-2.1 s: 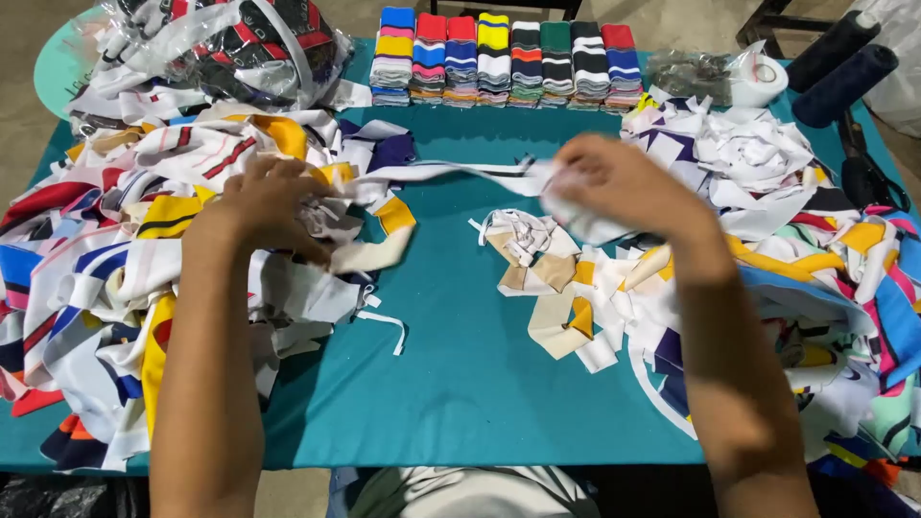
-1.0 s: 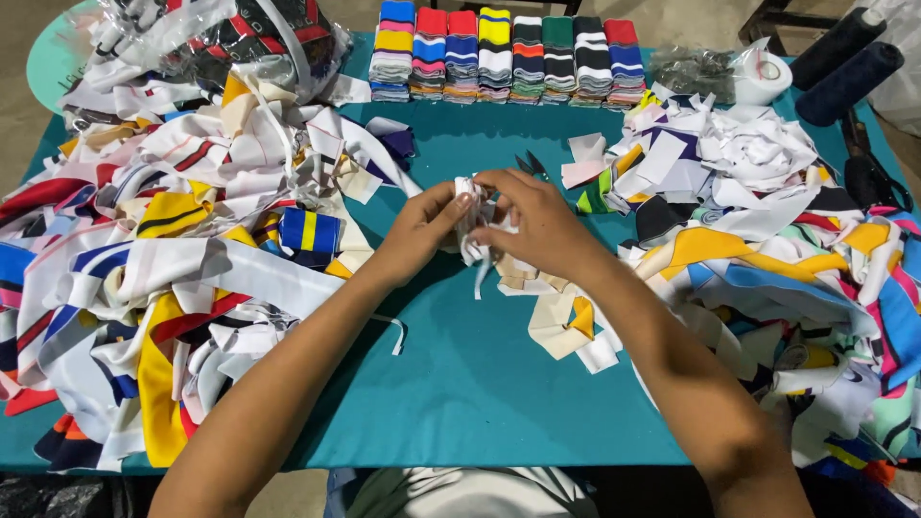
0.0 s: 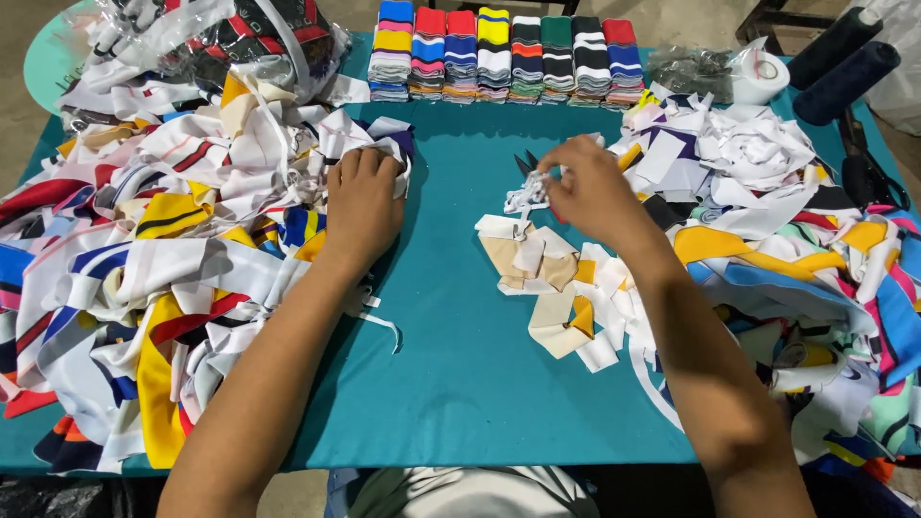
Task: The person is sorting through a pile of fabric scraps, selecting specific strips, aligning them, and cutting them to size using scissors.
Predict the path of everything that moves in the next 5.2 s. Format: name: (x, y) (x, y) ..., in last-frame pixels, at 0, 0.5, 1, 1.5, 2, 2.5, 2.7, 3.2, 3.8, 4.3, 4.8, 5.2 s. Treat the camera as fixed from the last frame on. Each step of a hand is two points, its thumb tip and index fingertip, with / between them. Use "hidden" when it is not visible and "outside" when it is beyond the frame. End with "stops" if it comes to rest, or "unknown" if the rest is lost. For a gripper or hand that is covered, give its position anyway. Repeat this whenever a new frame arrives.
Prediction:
white fabric strip with black stripe: (383, 155) (386, 154) (471, 195) (533, 172) (418, 164) (420, 167) (420, 167) (416, 168) (419, 168) (420, 169) (426, 172) (412, 164)
tangled white fabric string: (530, 193) (568, 134) hidden hidden hidden hidden hidden hidden hidden hidden hidden hidden
thin white fabric trimming: (381, 321) (381, 321) (381, 321) (381, 321) (368, 309) (470, 218) (475, 200) (416, 274) (427, 256) (815, 44) hidden hidden
navy and pale blue fabric strip: hidden hidden hidden hidden (348, 271) (348, 271) (348, 271) (348, 271) (348, 271) (348, 271) (358, 278) (451, 206)
left hand: (399, 189)/(398, 172) (398, 193)/(401, 171) (516, 270)/(500, 204) (487, 240)/(483, 240) (351, 139)/(348, 141) (346, 134)/(346, 132) (355, 142)/(352, 141) (357, 143)/(354, 147) (363, 149)/(359, 150) (370, 151)/(351, 167) (378, 167)/(365, 146) (455, 233)/(454, 243)
right hand: (552, 185)/(538, 164) (589, 148)/(581, 126) (481, 191)/(476, 216) (607, 120)/(604, 109) (391, 334)/(368, 317) (569, 158)/(564, 159) (585, 129)/(581, 127) (431, 274)/(436, 276) (442, 264)/(438, 256) (718, 82)/(765, 40) (381, 308)/(380, 310) (487, 182)/(488, 175)

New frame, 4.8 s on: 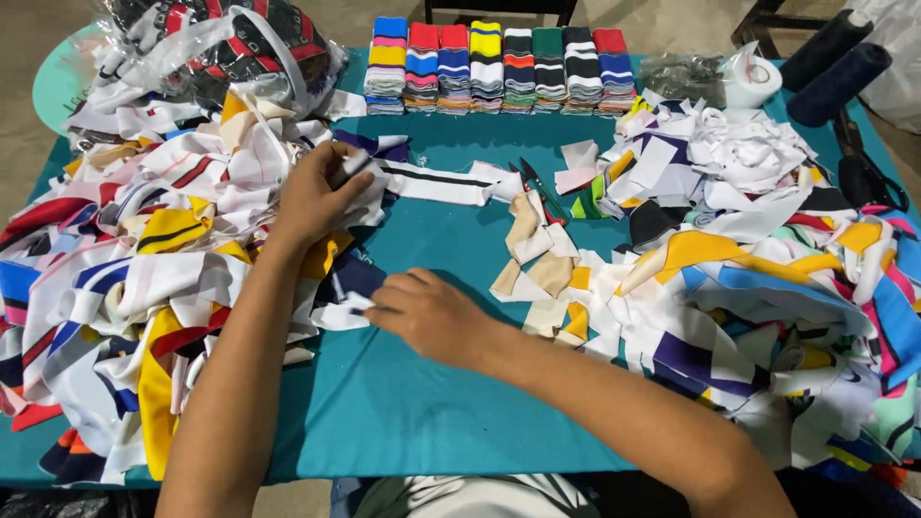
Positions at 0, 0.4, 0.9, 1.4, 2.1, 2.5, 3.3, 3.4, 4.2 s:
white fabric strip with black stripe: (417, 181) (395, 173) stops
navy and pale blue fabric strip: (353, 288) (442, 213) (391, 202) (425, 231) (465, 205) (471, 222) (537, 185) (538, 209) (502, 263)
left hand: (370, 178)/(357, 157) (445, 241)/(445, 250) (377, 176)/(373, 193) (435, 236)/(419, 242) (472, 241)/(462, 161) (425, 211)/(425, 199) (386, 336)/(433, 326) (385, 346)/(458, 320) (443, 137)/(444, 135)
right hand: (376, 316)/(375, 319) (477, 189)/(477, 182) (585, 141)/(597, 132) (464, 220)/(455, 213) (489, 224)/(469, 212) (508, 223)/(496, 214) (691, 73)/(727, 25) (704, 75)/(745, 35) (492, 173)/(492, 128)

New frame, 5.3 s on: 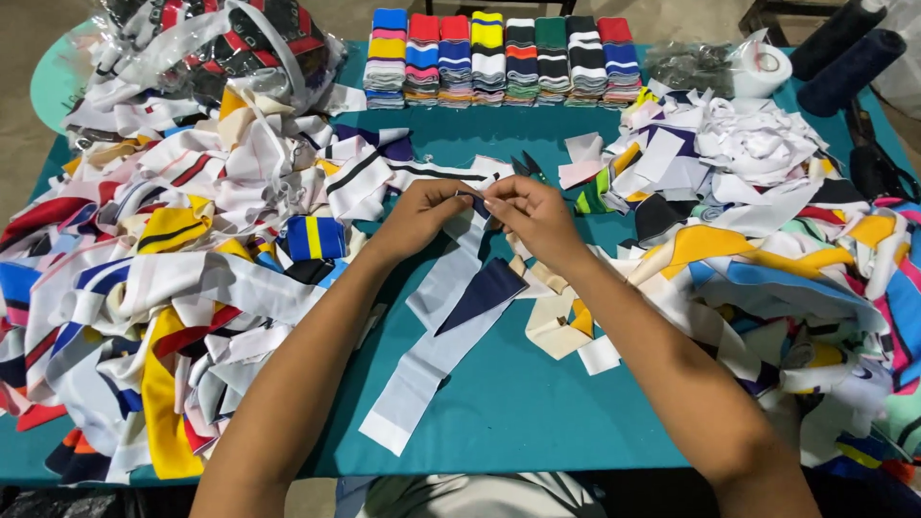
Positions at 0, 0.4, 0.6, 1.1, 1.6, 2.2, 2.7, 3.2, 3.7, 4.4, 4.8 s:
left hand: (475, 193)/(490, 203) (474, 198)/(481, 209) (476, 198)/(483, 206) (476, 199)/(484, 201) (475, 206)/(479, 206) (462, 194)/(487, 192) (476, 204)/(479, 182) (475, 208)/(479, 201) (474, 202)/(482, 184) (478, 211)/(483, 195) (482, 209)/(483, 185)
right hand: (490, 200)/(485, 195) (500, 192)/(492, 192) (496, 199)/(489, 196) (496, 200)/(489, 195) (496, 198)/(491, 192) (504, 203)/(488, 201) (496, 198)/(487, 188) (501, 195)/(488, 195) (499, 196)/(491, 189) (509, 194)/(491, 190) (497, 197)/(488, 194)

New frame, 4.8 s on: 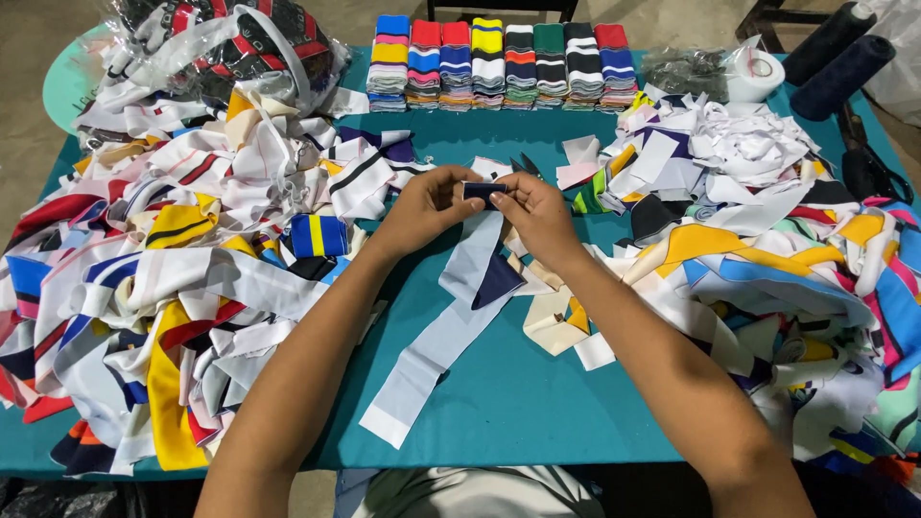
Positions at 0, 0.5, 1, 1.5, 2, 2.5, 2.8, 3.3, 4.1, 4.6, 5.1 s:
navy and pale blue fabric strip: (475, 278) (476, 276) (478, 273) (479, 271) (481, 269) (483, 266) (484, 264) (482, 263) (482, 260) stops
right hand: (494, 194)/(486, 191) (492, 197)/(483, 193) (505, 198)/(485, 189) (495, 195)/(485, 188) (493, 200)/(485, 190) (492, 202)/(485, 190) (509, 197)/(488, 190) (498, 193)/(485, 179) (468, 205)/(478, 170) (491, 190)/(482, 194) (488, 197)/(481, 191)

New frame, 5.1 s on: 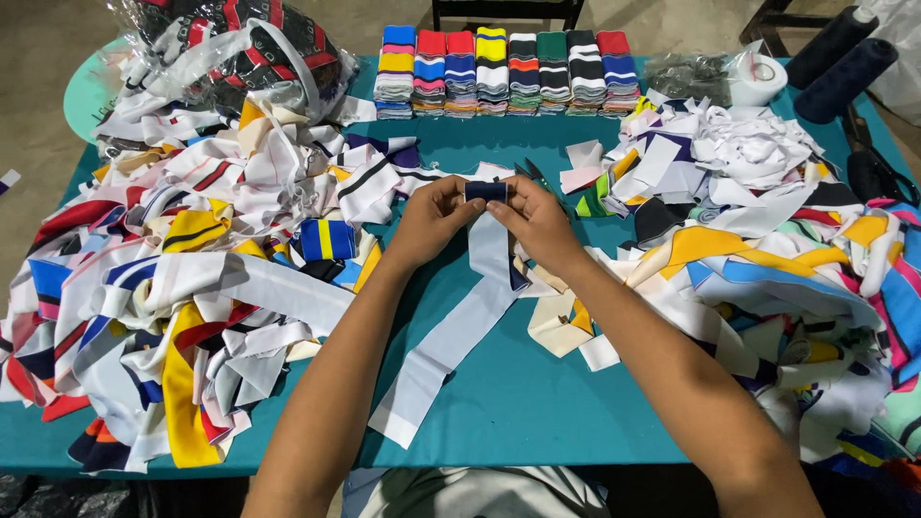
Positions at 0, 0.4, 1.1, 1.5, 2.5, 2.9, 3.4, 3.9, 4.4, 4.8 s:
left hand: (481, 202)/(485, 197) (479, 208)/(489, 194) (478, 209)/(481, 187) (487, 203)/(488, 189) (504, 209)/(495, 176) (490, 205)/(494, 194) (467, 200)/(482, 189) (483, 203)/(485, 187) (486, 199)/(489, 198) (489, 199)/(488, 199)
right hand: (492, 200)/(485, 194) (497, 204)/(491, 191) (505, 193)/(488, 175) (497, 200)/(492, 192) (522, 177)/(511, 172) (511, 191)/(498, 185) (510, 200)/(492, 190) (515, 186)/(496, 175) (499, 192)/(490, 196) (500, 193)/(492, 200)

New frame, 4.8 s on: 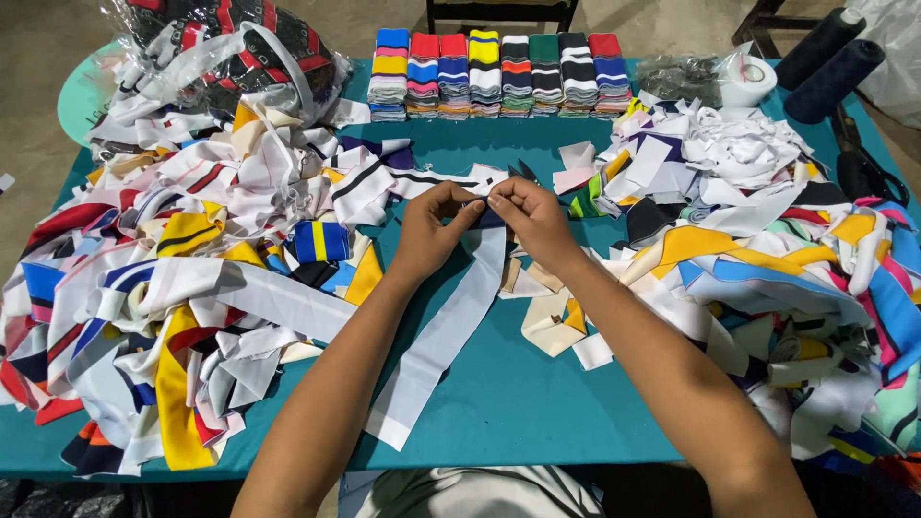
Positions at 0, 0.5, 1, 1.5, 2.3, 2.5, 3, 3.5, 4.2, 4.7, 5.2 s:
navy and pale blue fabric strip: (488, 250) (485, 246) (475, 238) (450, 232) (470, 230) (476, 228) (483, 232) (471, 232) (473, 236) stops
left hand: (482, 200)/(482, 200) (473, 194)/(475, 189) (459, 178)/(459, 182) (403, 164)/(408, 169) (462, 182)/(467, 178) (475, 192)/(479, 184) (482, 209)/(486, 197) (473, 206)/(474, 194) (485, 207)/(481, 195) (484, 201)/(483, 203) (476, 195)/(484, 198)
right hand: (493, 193)/(486, 200) (487, 199)/(482, 204) (459, 238)/(450, 228) (469, 309)/(448, 330) (482, 197)/(481, 170) (489, 199)/(479, 192) (493, 195)/(481, 187) (494, 209)/(482, 193) (500, 193)/(490, 184) (494, 196)/(487, 197) (492, 197)/(486, 191)

